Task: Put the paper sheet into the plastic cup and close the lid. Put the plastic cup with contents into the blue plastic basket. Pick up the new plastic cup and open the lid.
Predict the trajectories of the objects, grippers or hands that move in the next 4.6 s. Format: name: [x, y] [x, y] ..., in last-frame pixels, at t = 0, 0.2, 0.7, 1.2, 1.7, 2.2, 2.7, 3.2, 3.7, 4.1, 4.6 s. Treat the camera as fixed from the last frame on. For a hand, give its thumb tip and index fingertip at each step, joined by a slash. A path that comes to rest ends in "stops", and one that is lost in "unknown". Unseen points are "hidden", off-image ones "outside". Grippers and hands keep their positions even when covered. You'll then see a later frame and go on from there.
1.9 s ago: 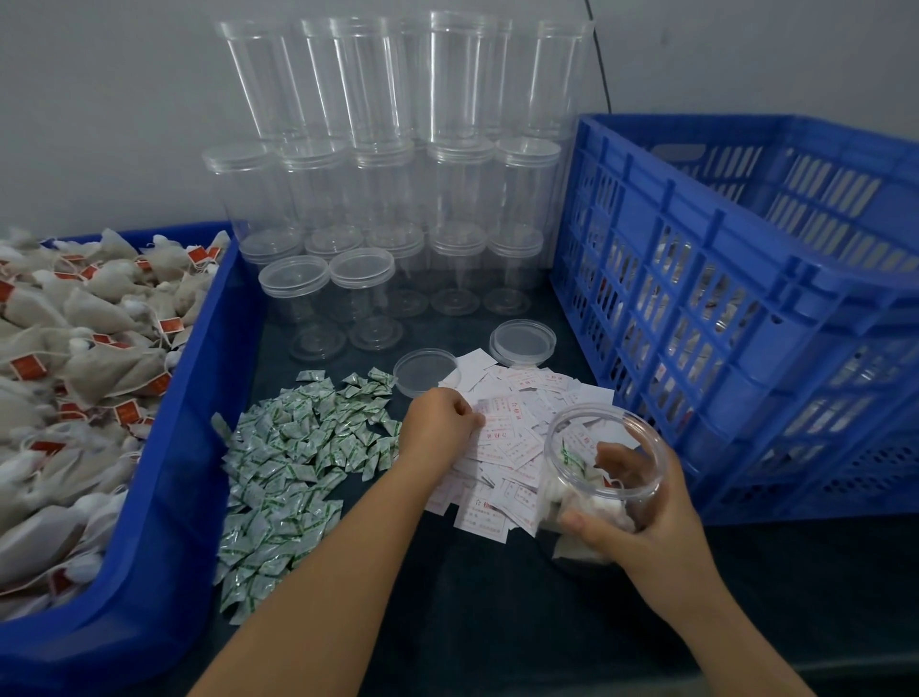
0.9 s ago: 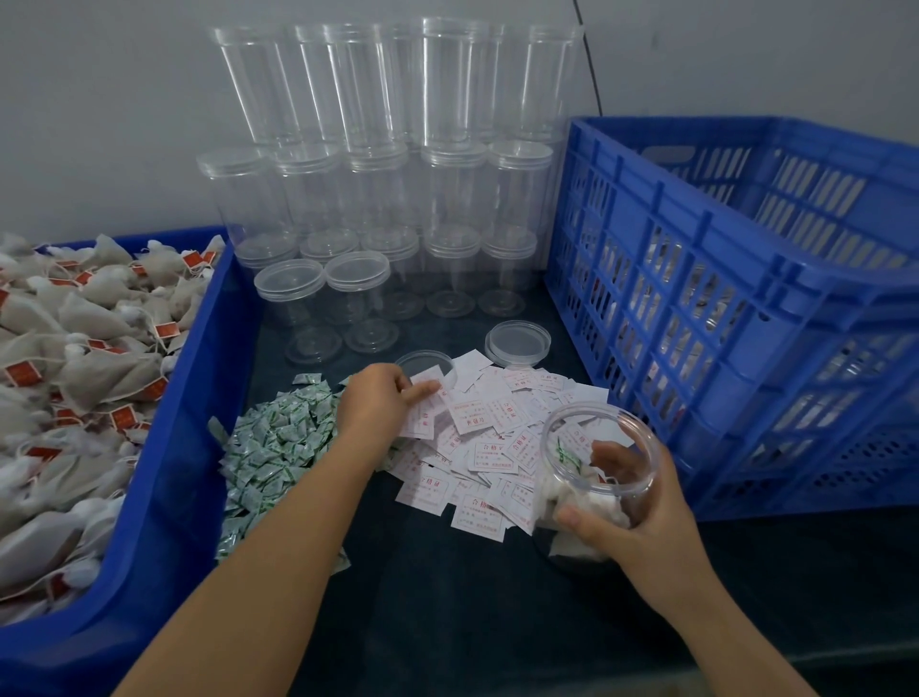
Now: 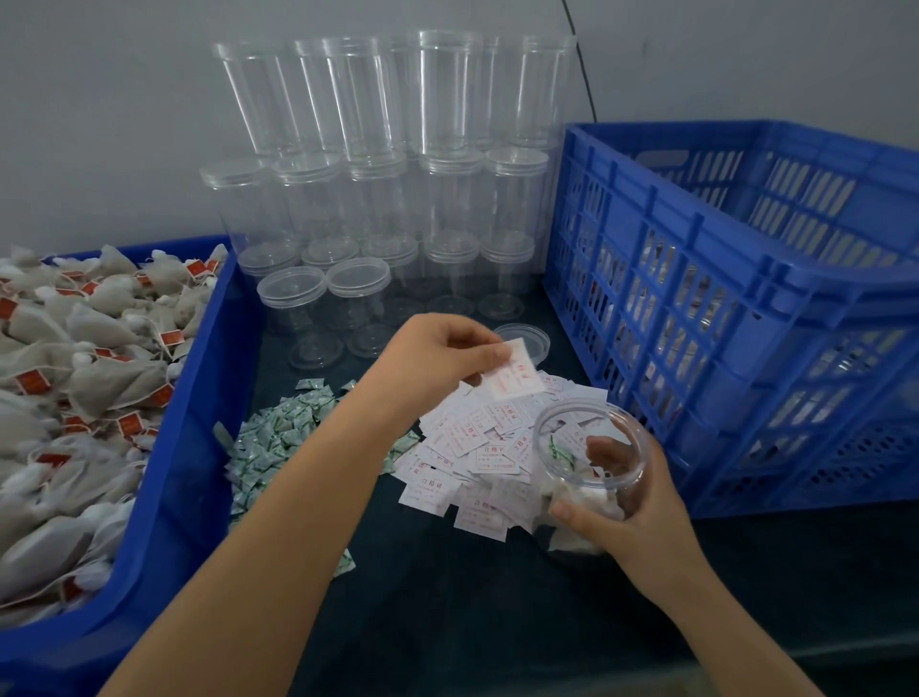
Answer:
clear plastic jar with tea bags: [584, 477] [575, 474] [573, 480] [543, 438] [623, 200] [808, 65] [780, 271] [753, 261] [751, 247] [751, 247] hidden
white paper slip with red print: [513, 371] [565, 403] [561, 461] [557, 438] hidden hidden hidden hidden hidden hidden hidden
left hand: [508, 348]/[508, 356] [561, 373]/[550, 382] [585, 406]/[554, 350] [564, 536]/[538, 405] [630, 352]/[592, 240] [557, 273]/[543, 243] [537, 307]/[538, 290] [531, 332]/[536, 317] [512, 346]/[515, 332] [481, 339]/[482, 328] [354, 358]/[345, 342]
right hand: [548, 522]/[597, 419] [536, 525]/[582, 412] [524, 534]/[568, 408] [523, 507]/[560, 356] [640, 240]/[552, 164] [779, 90]/[813, 37] [755, 287]/[766, 249] [744, 272]/[767, 227] [772, 233]/[777, 176] [636, 14]/outside [314, 266]/[358, 235]

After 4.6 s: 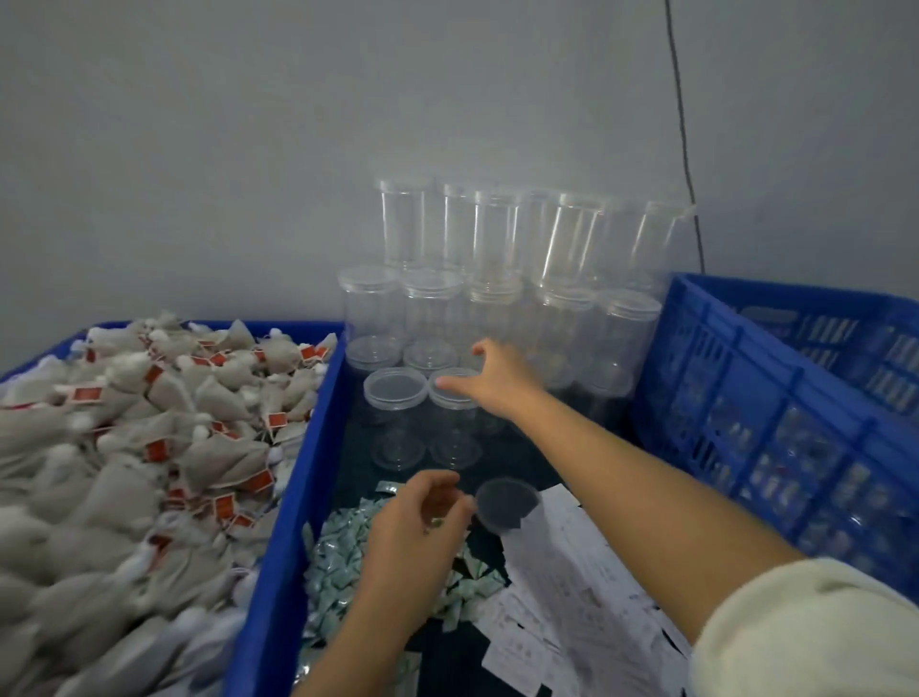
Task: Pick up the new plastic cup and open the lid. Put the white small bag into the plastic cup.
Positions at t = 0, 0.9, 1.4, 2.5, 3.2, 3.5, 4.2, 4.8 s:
clear plastic jar: [455, 427] [488, 452] [512, 554] [477, 580] [457, 522] [424, 580] [367, 611] [366, 616]
clear plastic lid: [455, 387] [537, 438] [561, 555] [518, 461] [494, 472] stops
left hand: [472, 492]/[466, 473] [527, 584]/[490, 483] [538, 635]/[502, 514] [526, 642]/[469, 525] [500, 558]/[422, 486] [357, 493]/[289, 414] [138, 503]/[144, 497] [194, 475]/[159, 490]
right hand: [434, 380]/[473, 351] [517, 418]/[536, 406] [534, 548]/[520, 520] [491, 470]/[532, 436] [447, 549]/[453, 465] [389, 673]/[404, 519] outside/[360, 552] outside/[360, 554]

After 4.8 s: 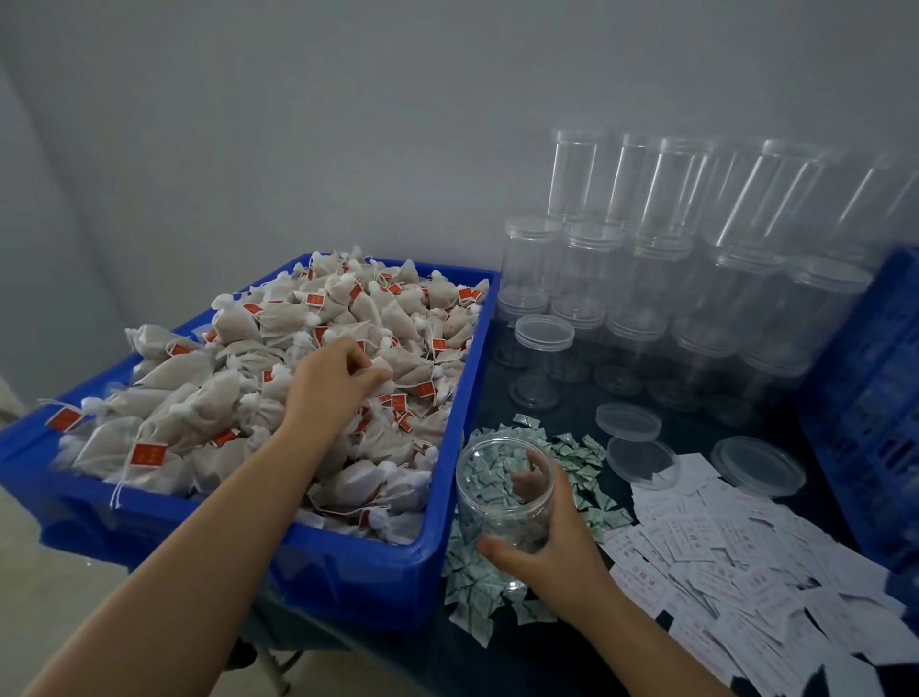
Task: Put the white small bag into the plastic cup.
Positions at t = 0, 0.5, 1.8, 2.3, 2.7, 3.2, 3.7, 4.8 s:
white tea bag with red tag: [373, 377] [473, 389] [508, 539] [509, 537] [510, 537] [510, 538] [508, 539] hidden
white tea bag with red tag: hidden hidden hidden hidden hidden hidden [429, 353] [513, 539]
left hand: [389, 367]/[367, 372] [487, 381]/[470, 373] [471, 389]/[476, 367] [377, 396]/[372, 352] [373, 398]/[371, 395] [390, 389]/[386, 389] [439, 344]/[439, 343] [522, 499]/[518, 509]

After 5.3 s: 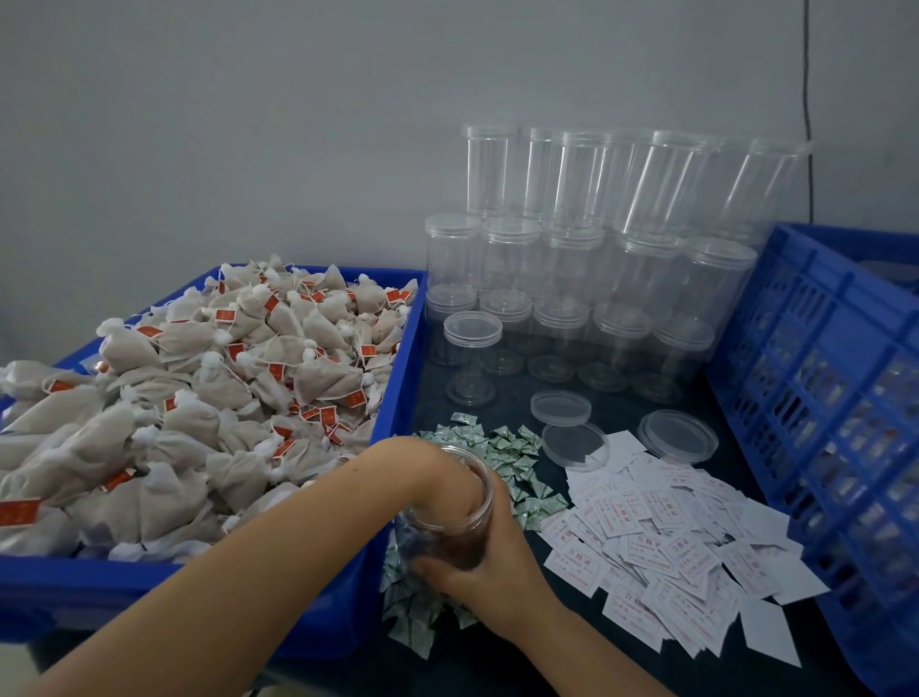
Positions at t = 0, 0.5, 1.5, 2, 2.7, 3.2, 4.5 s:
white tea bag with red tag: hidden hidden hidden hidden [369, 335] [451, 432] [451, 540]

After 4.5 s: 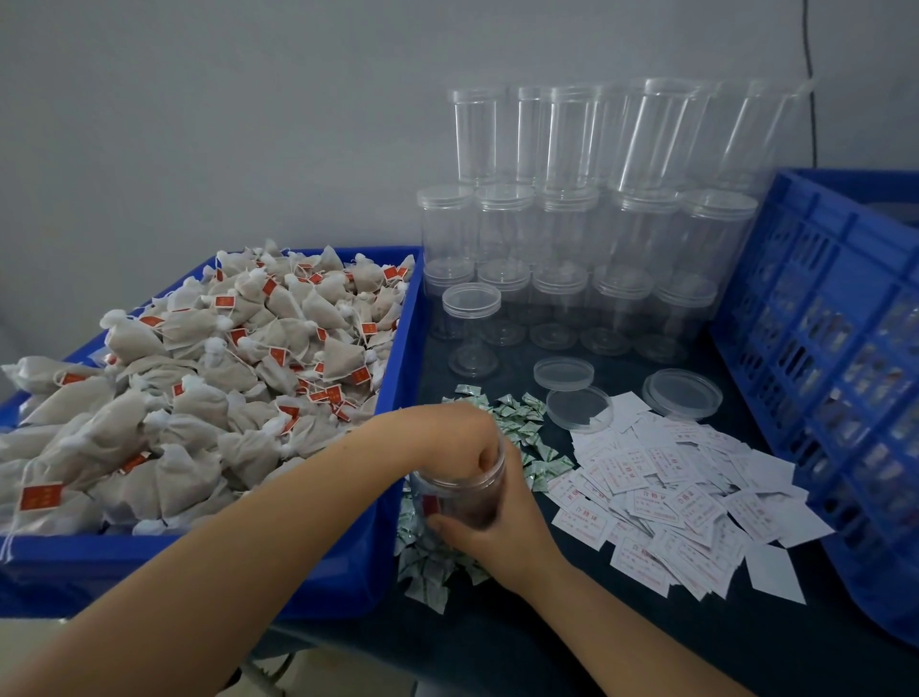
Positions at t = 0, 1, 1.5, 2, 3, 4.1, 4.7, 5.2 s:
white tea bag with red tag: hidden hidden hidden hidden [433, 325] [460, 491] [463, 506] [463, 489]
left hand: [478, 464]/[474, 477] [376, 344]/[371, 318] [354, 382]/[356, 356] [355, 375]/[347, 356] [447, 328]/[443, 310] [471, 445]/[471, 458] [464, 484]/[460, 494] [428, 328]/[431, 342]

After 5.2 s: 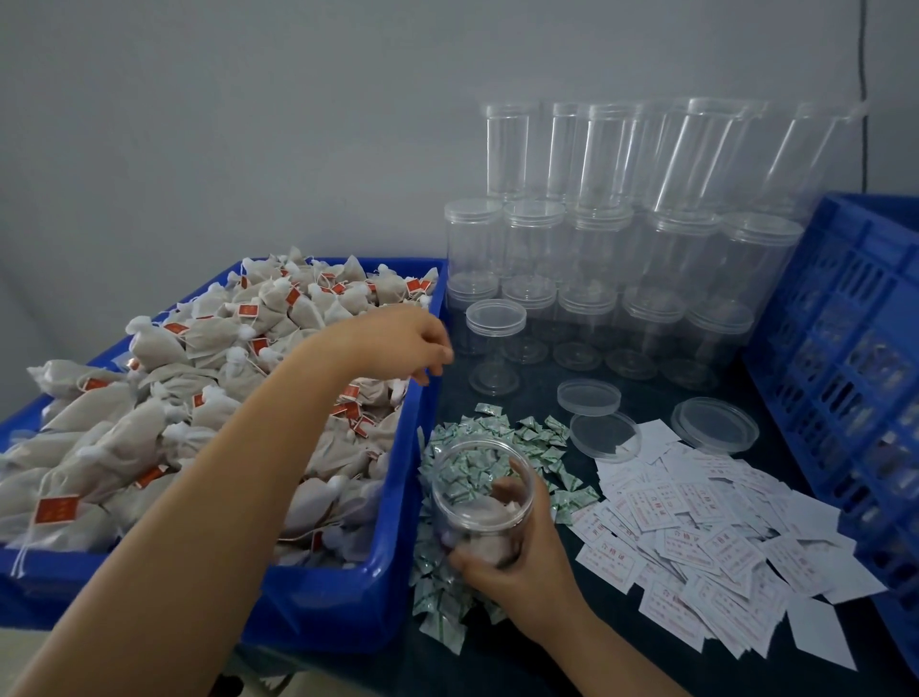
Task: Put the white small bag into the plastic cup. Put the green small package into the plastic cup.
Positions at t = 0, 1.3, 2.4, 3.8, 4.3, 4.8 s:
clear plastic jar: [481, 506] [482, 503] [481, 506] [479, 514] [568, 508] [562, 534]
white tea bag with red tag: hidden hidden [470, 387] hidden [574, 517] [569, 535]
left hand: [454, 349]/[456, 364] [363, 396]/[366, 376] [465, 365]/[476, 345] unknown
right hand: [444, 569]/[501, 458] [443, 569]/[506, 459] [448, 565]/[504, 459] [445, 557]/[491, 473] [529, 562]/[583, 451] [536, 593]/[574, 488]

